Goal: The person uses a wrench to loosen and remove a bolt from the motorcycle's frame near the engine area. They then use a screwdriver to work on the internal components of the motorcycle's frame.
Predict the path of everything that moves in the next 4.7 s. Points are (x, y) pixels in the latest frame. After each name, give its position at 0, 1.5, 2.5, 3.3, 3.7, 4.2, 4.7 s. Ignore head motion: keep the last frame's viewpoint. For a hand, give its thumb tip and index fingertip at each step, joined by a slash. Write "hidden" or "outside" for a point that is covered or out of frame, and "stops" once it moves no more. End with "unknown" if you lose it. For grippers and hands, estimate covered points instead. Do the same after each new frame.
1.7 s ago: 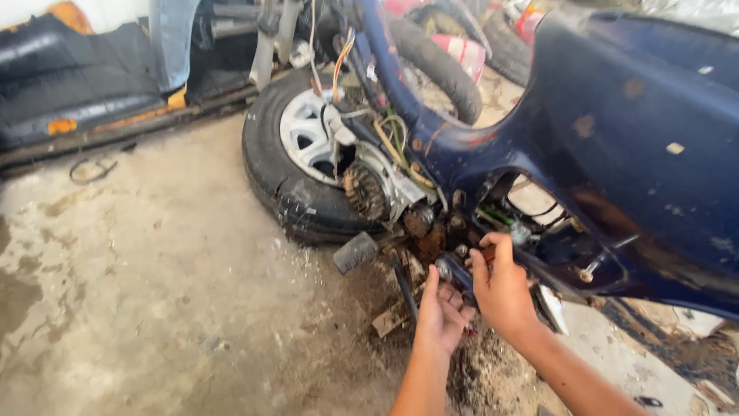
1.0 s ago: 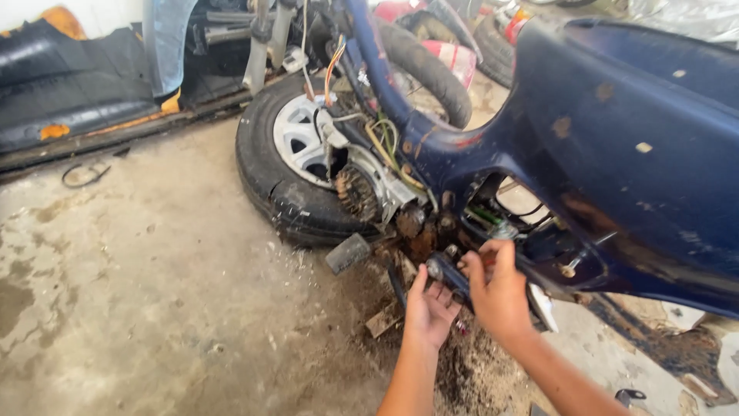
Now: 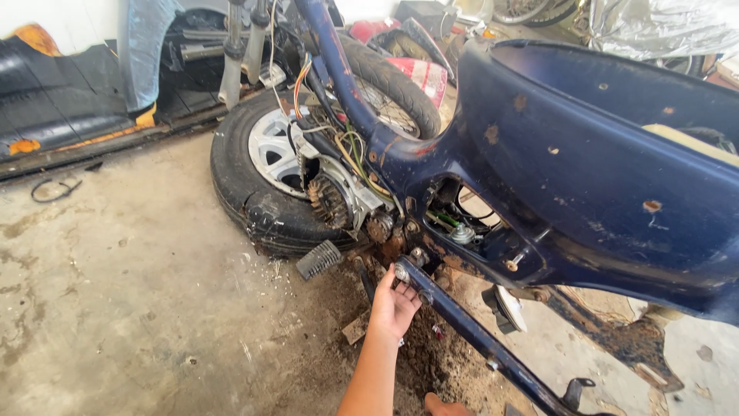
left hand: (395, 267)/(404, 268) (388, 262)/(408, 272) (388, 263)/(403, 266) (386, 262)/(407, 272) (380, 254)/(390, 257) (381, 253)/(393, 258) (369, 258)/(380, 259)
right hand: (428, 399)/(434, 407) (426, 309)/(431, 324) (442, 307)/(429, 295) (448, 300)/(436, 310) (444, 300)/(434, 307) (443, 296)/(440, 313) (443, 296)/(439, 312)

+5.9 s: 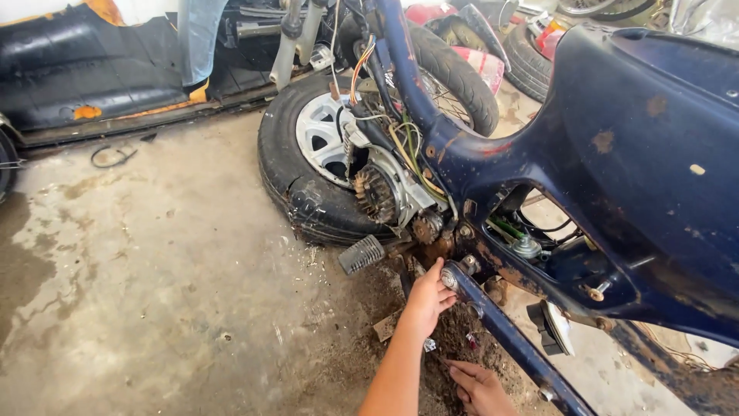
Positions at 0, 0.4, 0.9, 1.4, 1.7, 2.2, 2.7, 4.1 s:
thin screwdriver with a reddish handle: (446, 363) (452, 382) (411, 375) (404, 354) (407, 334) (394, 316) (433, 314) (426, 274)
left hand: (443, 262)/(446, 273) (436, 294)/(438, 288) (460, 350)/(456, 338) (456, 354)/(437, 324) (365, 272)/(343, 254) (362, 253)/(347, 234) (368, 267)/(356, 235) (378, 258)/(358, 239)
right hand: (452, 371)/(441, 365) (454, 390)/(446, 385) (396, 379)/(400, 380) (407, 367)/(401, 354) (409, 342)/(400, 338) (393, 324)/(393, 317) (426, 311)/(433, 308) (427, 281)/(423, 279)

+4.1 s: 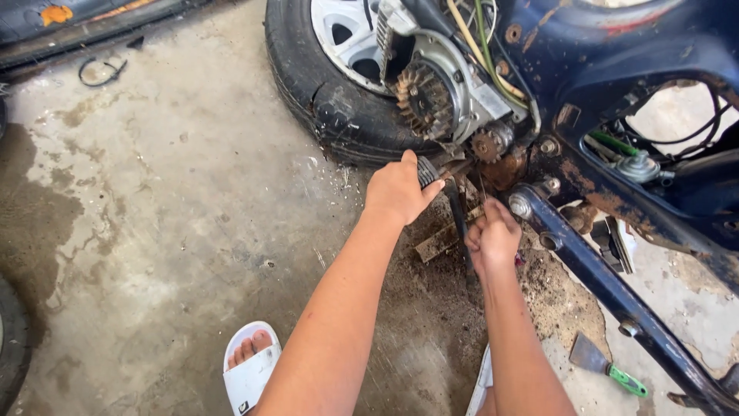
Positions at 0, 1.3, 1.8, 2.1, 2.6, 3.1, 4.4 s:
thin screwdriver with a reddish handle: (485, 196) (475, 189) (468, 192) (470, 190) (475, 193) (473, 185) (454, 187)
right hand: (486, 205)/(480, 201) (469, 199)/(470, 190) (471, 202)/(469, 193) (471, 206)/(472, 193) (475, 207)/(474, 194) (464, 208)/(464, 194) (458, 202)/(454, 191)

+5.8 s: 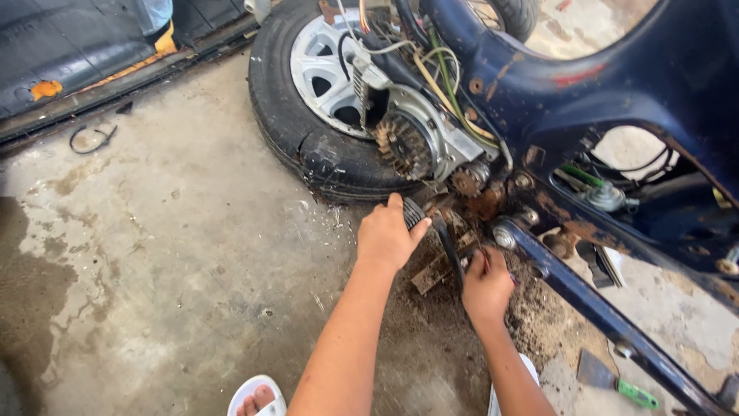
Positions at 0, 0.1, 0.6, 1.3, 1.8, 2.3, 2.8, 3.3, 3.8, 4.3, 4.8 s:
right hand: (478, 257)/(480, 251) (480, 254)/(484, 249) (485, 256)/(491, 251) (481, 258)/(485, 248) (487, 257)/(491, 248) (489, 256)/(494, 249) (495, 254)/(500, 248) (480, 248)/(483, 244) (482, 248)/(485, 245) (475, 242)/(477, 238) (472, 245)/(477, 241)

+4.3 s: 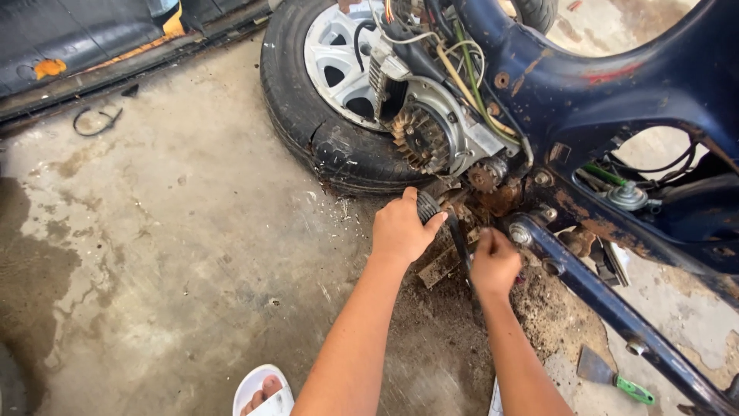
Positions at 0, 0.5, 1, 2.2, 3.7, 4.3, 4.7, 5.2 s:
thin screwdriver with a reddish handle: (487, 231) (488, 231) (484, 224) (488, 220) (488, 217) (503, 209) (501, 210) (487, 229)
right hand: (484, 231)/(485, 227) (481, 234)/(485, 230) (479, 227)/(481, 222) (489, 229)/(483, 225) (504, 223)/(491, 224) (507, 220)/(498, 230) (506, 221)/(496, 228) (497, 229)/(492, 235)

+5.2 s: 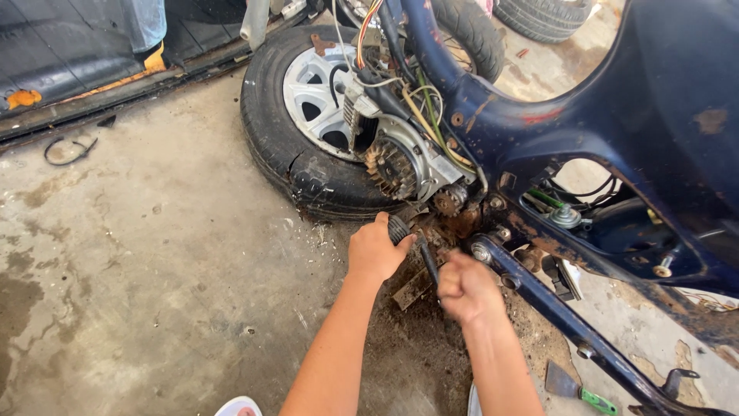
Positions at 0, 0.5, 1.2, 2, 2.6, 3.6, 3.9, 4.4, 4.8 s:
thin screwdriver with a reddish handle: (453, 252) (473, 229) (475, 222) (472, 226) (470, 217) (480, 198) (484, 199) (482, 202) (461, 190)
right hand: (462, 252)/(457, 258) (466, 246)/(475, 234) (452, 248)/(466, 229) (453, 255)/(463, 236) (471, 232)/(477, 215) (492, 211)/(487, 201) (496, 212)/(491, 201) (488, 212)/(483, 201) (470, 205)/(464, 195)

